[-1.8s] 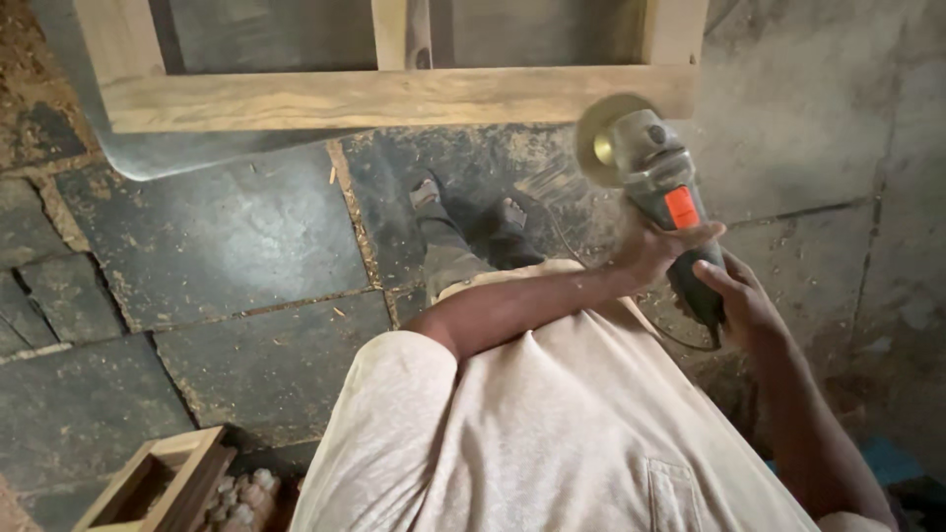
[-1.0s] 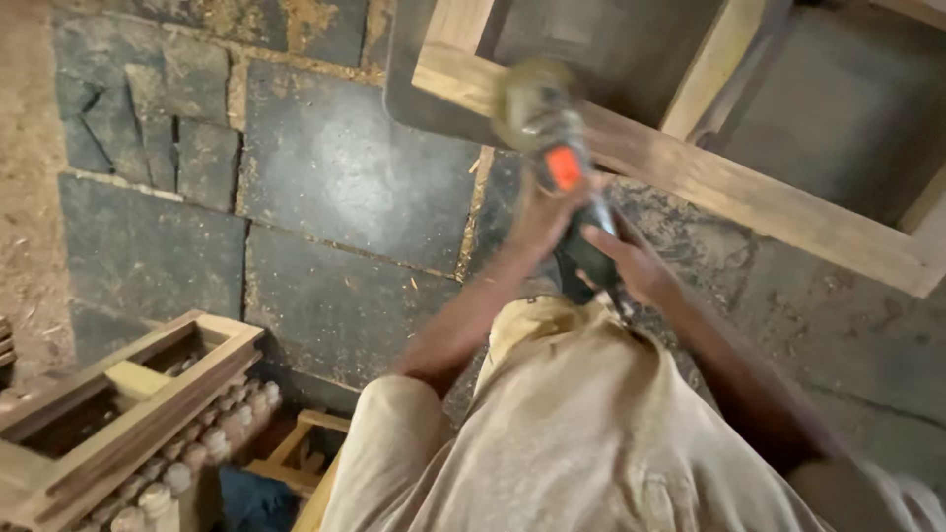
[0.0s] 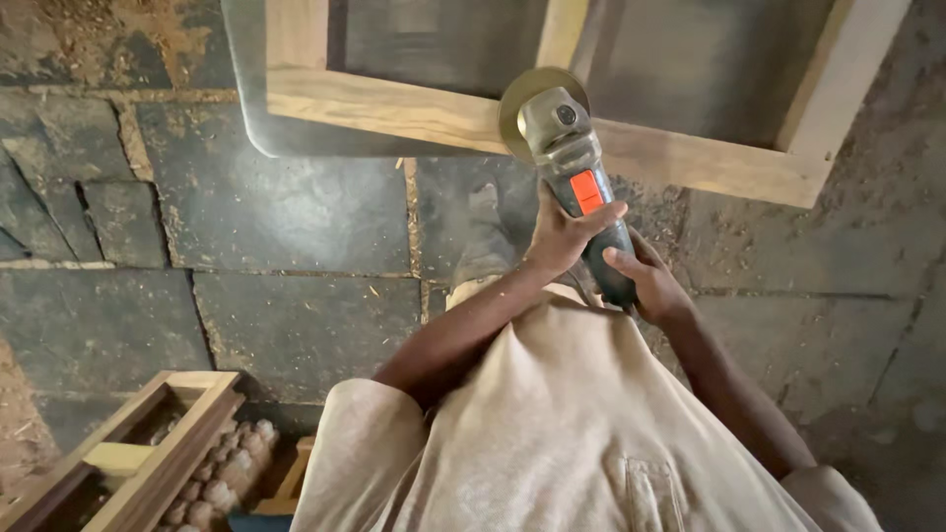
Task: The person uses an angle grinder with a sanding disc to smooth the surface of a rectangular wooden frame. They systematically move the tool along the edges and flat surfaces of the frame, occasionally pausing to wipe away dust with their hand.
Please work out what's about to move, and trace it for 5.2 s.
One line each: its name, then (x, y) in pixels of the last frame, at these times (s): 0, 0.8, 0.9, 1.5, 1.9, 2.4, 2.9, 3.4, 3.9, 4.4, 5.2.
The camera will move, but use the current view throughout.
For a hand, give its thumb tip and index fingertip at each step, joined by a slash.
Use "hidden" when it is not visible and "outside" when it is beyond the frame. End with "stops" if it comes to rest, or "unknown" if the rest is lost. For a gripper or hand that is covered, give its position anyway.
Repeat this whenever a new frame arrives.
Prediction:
angle grinder with orange switch: (581, 189) (714, 204) (739, 208) (804, 239) (928, 111) (921, 36) (777, 4) (736, 62) (689, 112) (666, 170) (769, 30)
left hand: (616, 207)/(578, 171) (757, 230)/(729, 188) (777, 235)/(749, 190) (836, 270)/(812, 214) outside/(941, 117) outside/(927, 42) (825, 11)/outside (778, 78)/(742, 46) (720, 127)/(686, 93) (706, 189)/(681, 160) (808, 42)/(782, 26)
right hand: (611, 253)/(603, 225) (725, 273)/(708, 249) (742, 275)/(723, 253) (787, 291)/(761, 273) (896, 172)/(864, 162) (896, 94)/(865, 85) (756, 75)/(736, 71) (717, 134)/(703, 127) (682, 176)/(667, 169) (662, 235)/(656, 214) (759, 91)/(731, 88)

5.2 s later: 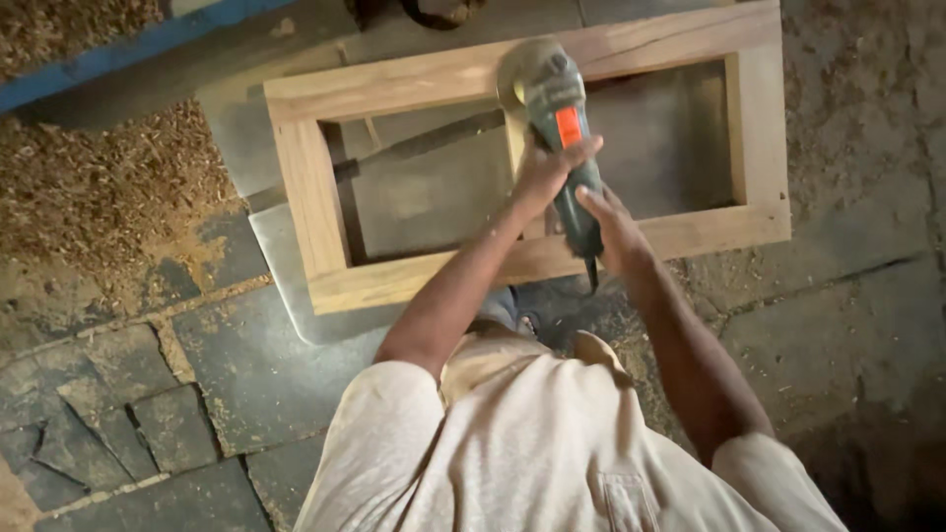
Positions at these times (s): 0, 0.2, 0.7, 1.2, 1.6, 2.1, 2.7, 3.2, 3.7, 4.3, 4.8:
angle grinder with orange switch: (566, 137) (572, 112) (570, 196) (570, 250) (597, 284) (539, 288) (352, 348) (405, 379) (597, 286) (579, 158) (571, 186)
left hand: (595, 141)/(578, 129) (603, 115)/(585, 106) (601, 208)/(573, 180) (596, 260)/(562, 229) (625, 303)/(599, 264) (566, 304)/(537, 268) (366, 356)/(345, 331) (419, 394)/(391, 364) (625, 309)/(595, 273) (605, 167)/(572, 143) (598, 200)/(564, 168)
right hand: (579, 187)/(568, 181) (587, 167)/(573, 161) (586, 254)/(576, 244) (585, 302)/(575, 283) (611, 340)/(600, 324) (561, 342)/(550, 324) (392, 390)/(394, 353) (453, 423)/(466, 366) (614, 344)/(605, 326) (595, 215)/(585, 203) (585, 247)/(576, 231)

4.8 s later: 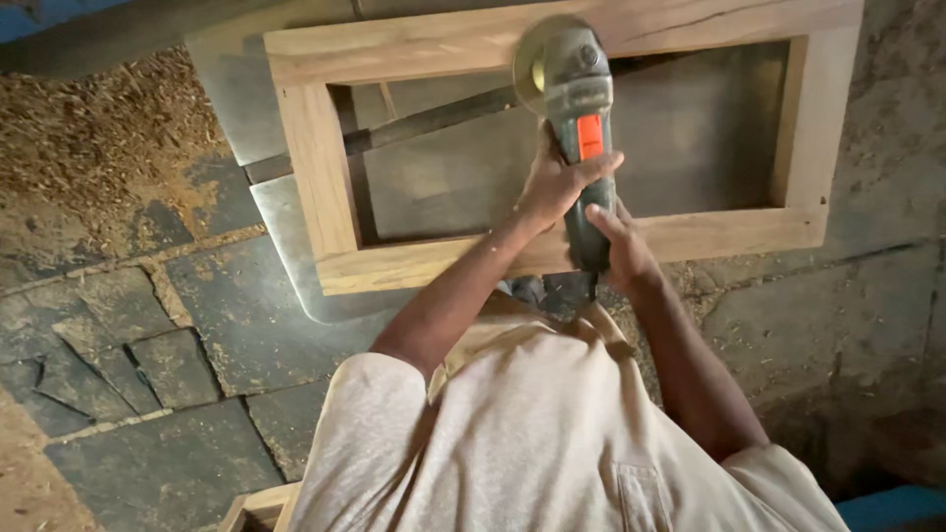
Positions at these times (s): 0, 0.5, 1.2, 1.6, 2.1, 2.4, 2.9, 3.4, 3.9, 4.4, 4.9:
angle grinder with orange switch: (584, 140) (556, 221) (589, 164) (607, 73) (573, 212) (587, 247) (565, 237) (473, 246) (703, 270) (752, 275) (610, 245)
left hand: (613, 157)/(578, 121) (586, 239)/(553, 199) (620, 179)/(592, 147) (636, 84)/(617, 65) (605, 228)/(575, 192) (615, 268)/(591, 229) (589, 263)/(568, 214) (497, 260)/(474, 236) (737, 288)/(715, 249) (787, 301)/(754, 254) (636, 264)/(606, 223)
right hand: (594, 208)/(585, 191) (575, 284)/(567, 255) (602, 225)/(592, 209) (616, 134)/(601, 130) (590, 272)/(580, 244) (603, 308)/(595, 284) (577, 289)/(566, 276) (508, 304)/(499, 286) (706, 327)/(685, 308) (742, 330)/(706, 317) (626, 306)/(605, 289)

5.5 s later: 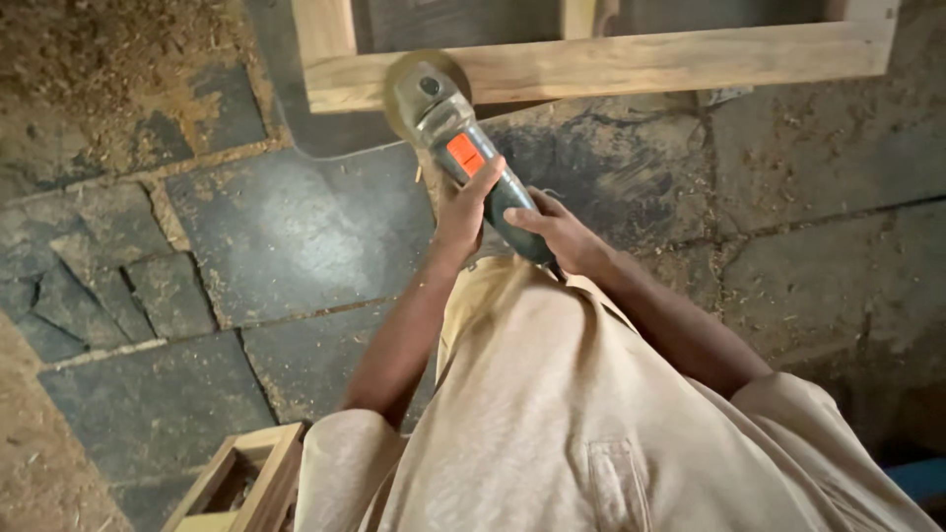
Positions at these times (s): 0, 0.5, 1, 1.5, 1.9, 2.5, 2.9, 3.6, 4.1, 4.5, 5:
angle grinder with orange switch: (467, 155) (640, 165) (747, 195) (824, 206) (798, 169) (688, 136) (661, 124) (566, 125) (370, 183) (487, 167) (728, 154)
left hand: (497, 168)/(478, 148) (674, 182)/(635, 144) (787, 216)/(760, 172) (858, 235)/(837, 194) (824, 193)/(803, 167) (716, 153)/(700, 132) (688, 137)/(669, 116) (598, 133)/(560, 105) (395, 184)/(378, 164) (517, 176)/(488, 155) (774, 167)/(724, 135)
right hand: (512, 211)/(504, 197) (662, 232)/(644, 215) (749, 260)/(720, 247) (806, 267)/(771, 254) (786, 229)/(754, 215) (683, 197)/(662, 183) (664, 184)/(640, 179) (593, 187)/(577, 190) (423, 234)/(426, 218) (541, 219)/(532, 202) (754, 220)/(725, 208)

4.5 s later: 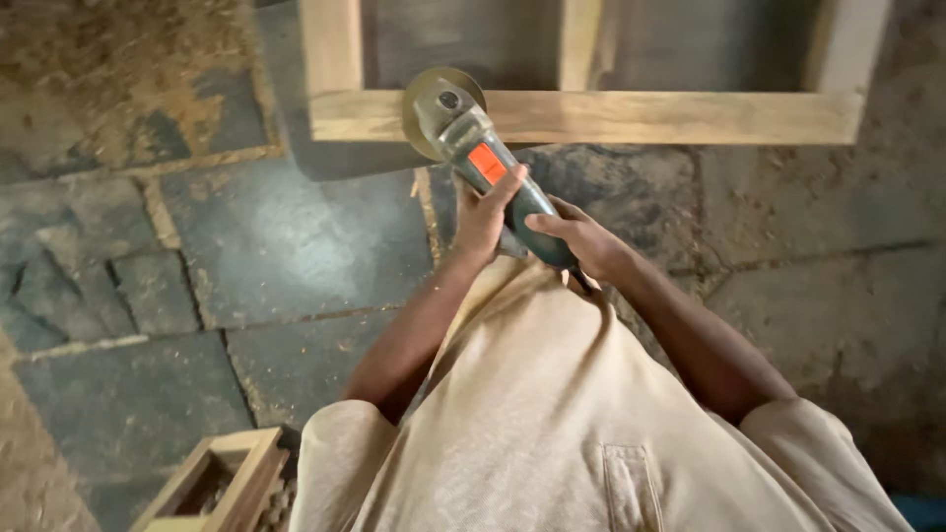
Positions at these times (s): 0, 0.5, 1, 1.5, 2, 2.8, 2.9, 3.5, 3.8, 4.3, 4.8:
angle grinder with orange switch: (488, 164) (711, 181) (840, 185) (711, 177) (478, 139) (825, 174) (830, 153) (841, 40) outside (656, 4) (653, 107)
left hand: (515, 173)/(490, 153) (751, 195)/(708, 163) (883, 211)/(856, 174) (745, 197)/(711, 154) (503, 153)/(490, 141) (858, 197)/(830, 155) (866, 177)/(836, 138) (888, 36)/(864, 44) outside (690, 17)/outside (694, 119)/(645, 85)
right hand: (533, 218)/(526, 204) (730, 243)/(705, 232) (826, 243)/(782, 238) (709, 245)/(678, 242) (524, 196)/(515, 178) (801, 225)/(761, 219) (804, 207)/(766, 202) (833, 79)/(783, 87) (700, 44)/(673, 54) (662, 80)/(640, 88) (671, 177)/(652, 170)

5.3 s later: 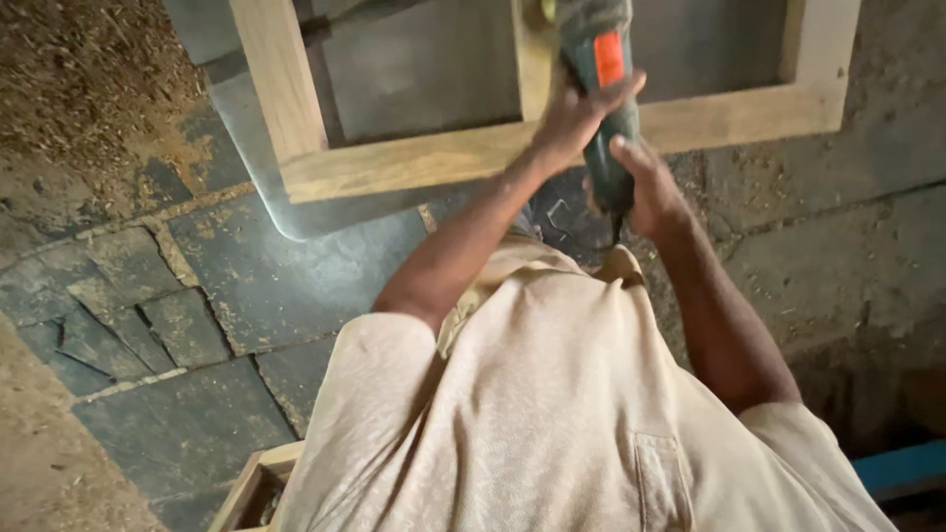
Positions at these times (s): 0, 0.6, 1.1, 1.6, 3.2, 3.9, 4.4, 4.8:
angle grinder with orange switch: (602, 66) (596, 112) (592, 197) (561, 124) (796, 324) (835, 381) (778, 332) (795, 348)
rectangular wooden frame with crossbar: (535, 41) (535, 41) (535, 41) (535, 41) (535, 41) (474, 82) hidden hidden
left hand: (636, 84)/(611, 51) (632, 126)/(590, 80) (620, 218)/(582, 172) (592, 138)/(553, 99) (556, 194)/(540, 107) (440, 165)/(454, 122) unknown
right hand: (620, 139)/(601, 143) (619, 179)/(603, 177) (611, 261)/(597, 244) (573, 191)/(565, 176) (748, 390)/(741, 360) (788, 415)/(764, 390) (743, 381)/(724, 361) (754, 388)/(730, 376)

